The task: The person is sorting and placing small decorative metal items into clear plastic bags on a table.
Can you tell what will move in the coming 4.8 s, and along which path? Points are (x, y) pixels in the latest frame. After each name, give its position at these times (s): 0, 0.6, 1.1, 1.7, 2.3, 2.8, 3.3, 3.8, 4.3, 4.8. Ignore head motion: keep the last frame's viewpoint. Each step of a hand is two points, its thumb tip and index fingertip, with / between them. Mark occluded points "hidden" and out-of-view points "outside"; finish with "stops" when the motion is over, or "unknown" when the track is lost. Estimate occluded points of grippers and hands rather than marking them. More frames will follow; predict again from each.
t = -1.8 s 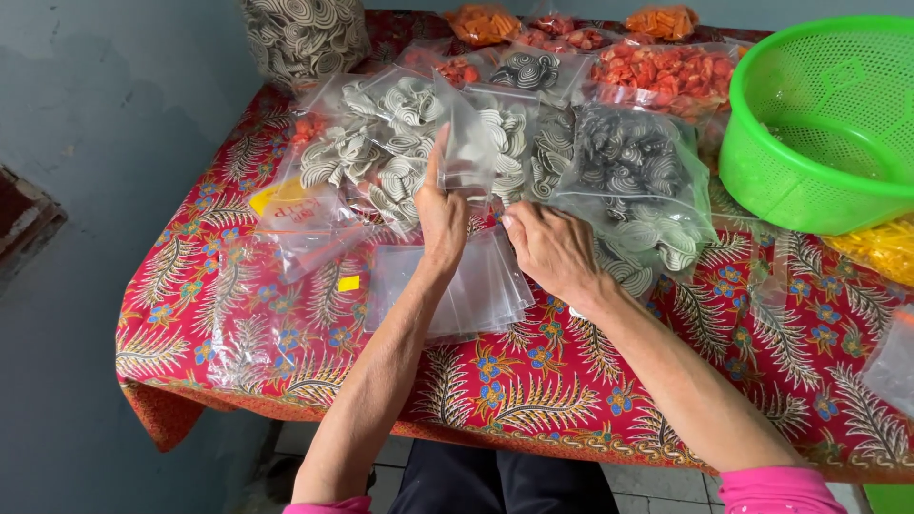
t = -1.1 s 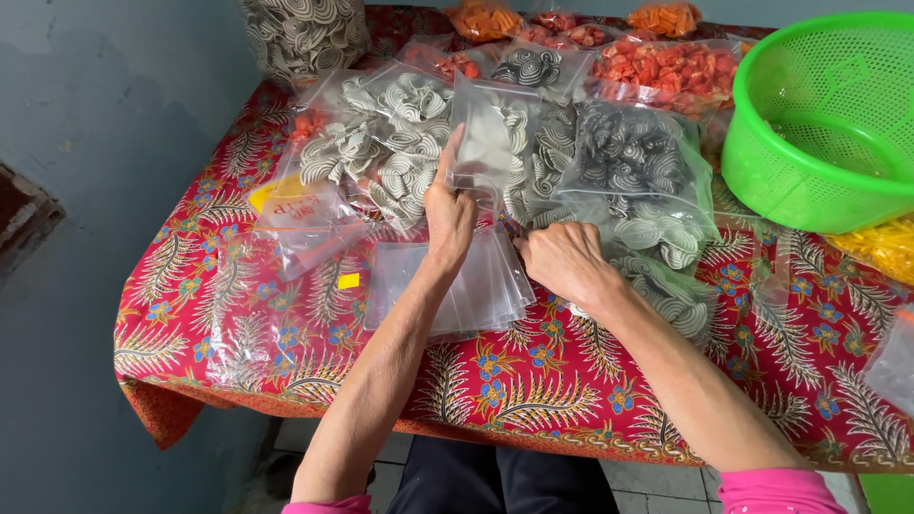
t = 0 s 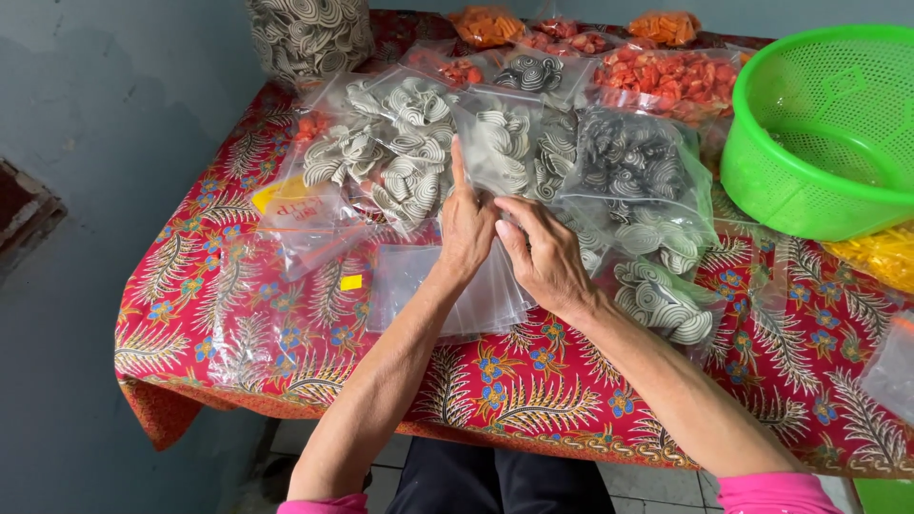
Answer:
small empty clear zip bag: (496, 147) (505, 145) (506, 145) (497, 146) (505, 150) (496, 168) (496, 167) (517, 212) (526, 219) (537, 224)
left hand: (488, 200)/(455, 138) (499, 203)/(466, 132) (499, 203)/(468, 136) (488, 198)/(456, 134) (491, 205)/(465, 129) (496, 202)/(477, 132) (528, 215)/(513, 142) (552, 256)/(574, 179) (549, 265)/(567, 180) (552, 268)/(564, 176)
right hand: (502, 224)/(496, 198) (499, 224)/(495, 195) (502, 223)/(498, 201) (510, 217)/(503, 195) (495, 236)/(484, 220) (525, 211)/(516, 182) (509, 214)/(516, 171) (566, 162)/(532, 154) (550, 190)/(532, 213) (539, 195)/(538, 239)

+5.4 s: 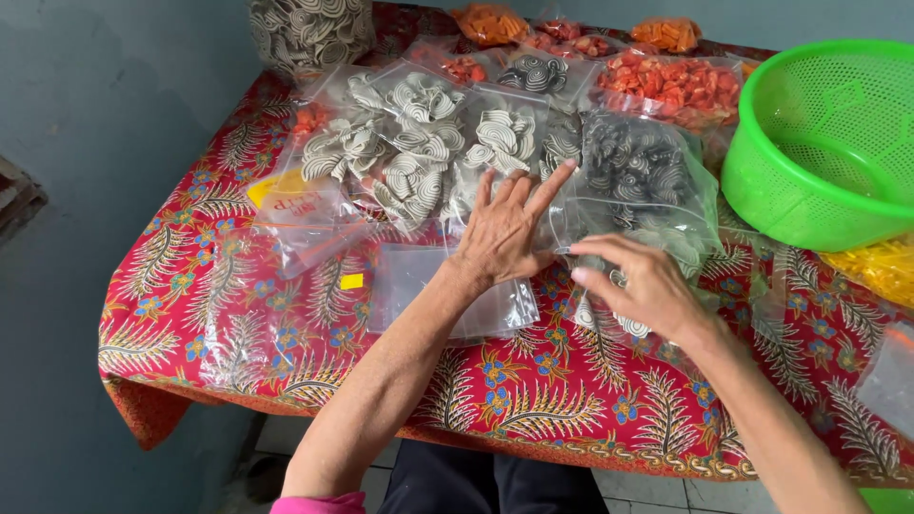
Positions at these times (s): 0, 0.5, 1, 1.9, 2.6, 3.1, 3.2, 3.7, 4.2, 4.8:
small clear bag of pale spiral pieces: (650, 300) (678, 314) stops
left hand: (549, 257)/(566, 161) (544, 254)/(563, 164) (538, 250)/(562, 165) (540, 256)/(567, 174) (542, 263)/(574, 183) (541, 262)/(572, 185) (540, 262)/(573, 184) (545, 263)/(572, 184) (550, 263)/(566, 171) (549, 265)/(566, 174)
right hand: (580, 271)/(567, 246) (653, 278)/(646, 271) (598, 178)/(627, 135) (595, 176)/(644, 128) (604, 173)/(622, 150) (588, 210)/(585, 187) (585, 190)/(591, 169) (582, 200)/(589, 182) (600, 211)/(590, 187) (619, 227)/(586, 224)

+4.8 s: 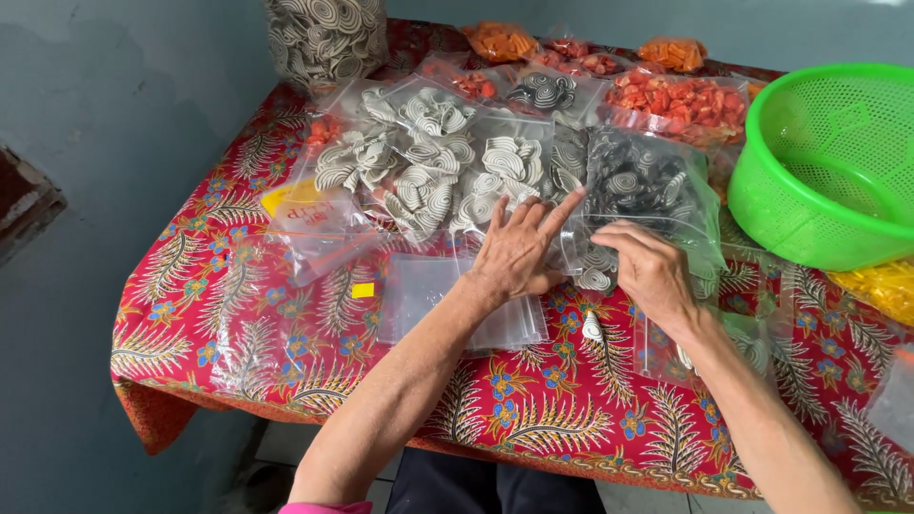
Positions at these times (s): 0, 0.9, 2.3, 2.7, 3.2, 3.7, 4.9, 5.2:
left hand: (557, 280)/(576, 190) (547, 269)/(583, 191) (557, 275)/(589, 208) (558, 276)/(585, 203) (556, 277)/(588, 191) stops
right hand: (627, 243)/(594, 239) (625, 241)/(622, 210) (648, 243)/(633, 225) (628, 244)/(635, 236) (646, 243)/(635, 217) (623, 248)/(624, 226) (617, 242)/(613, 238) (620, 246)/(624, 241)

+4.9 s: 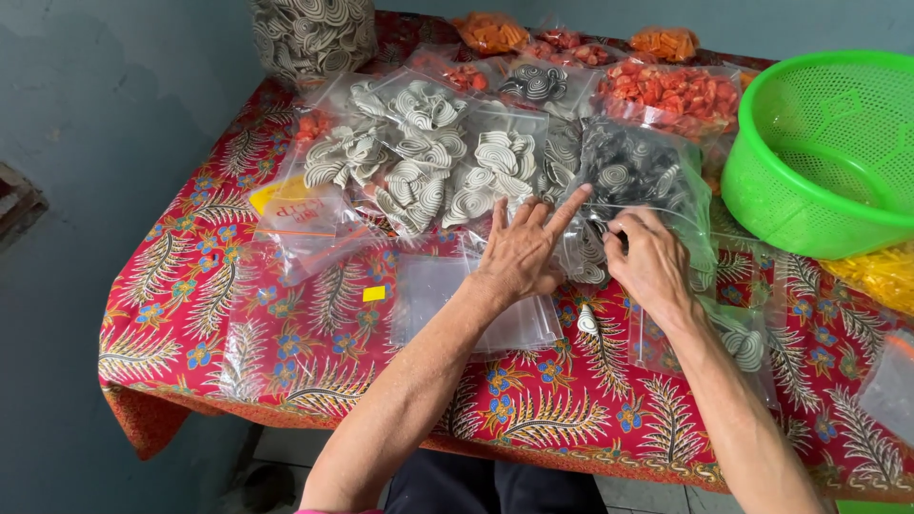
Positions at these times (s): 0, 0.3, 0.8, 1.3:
handful of dark spiral pieces: (621, 238) (624, 240) (625, 245) (617, 256)
right hand: (611, 236)/(607, 232) (615, 240)/(618, 235) (613, 241)/(616, 237) (608, 255)/(613, 252)

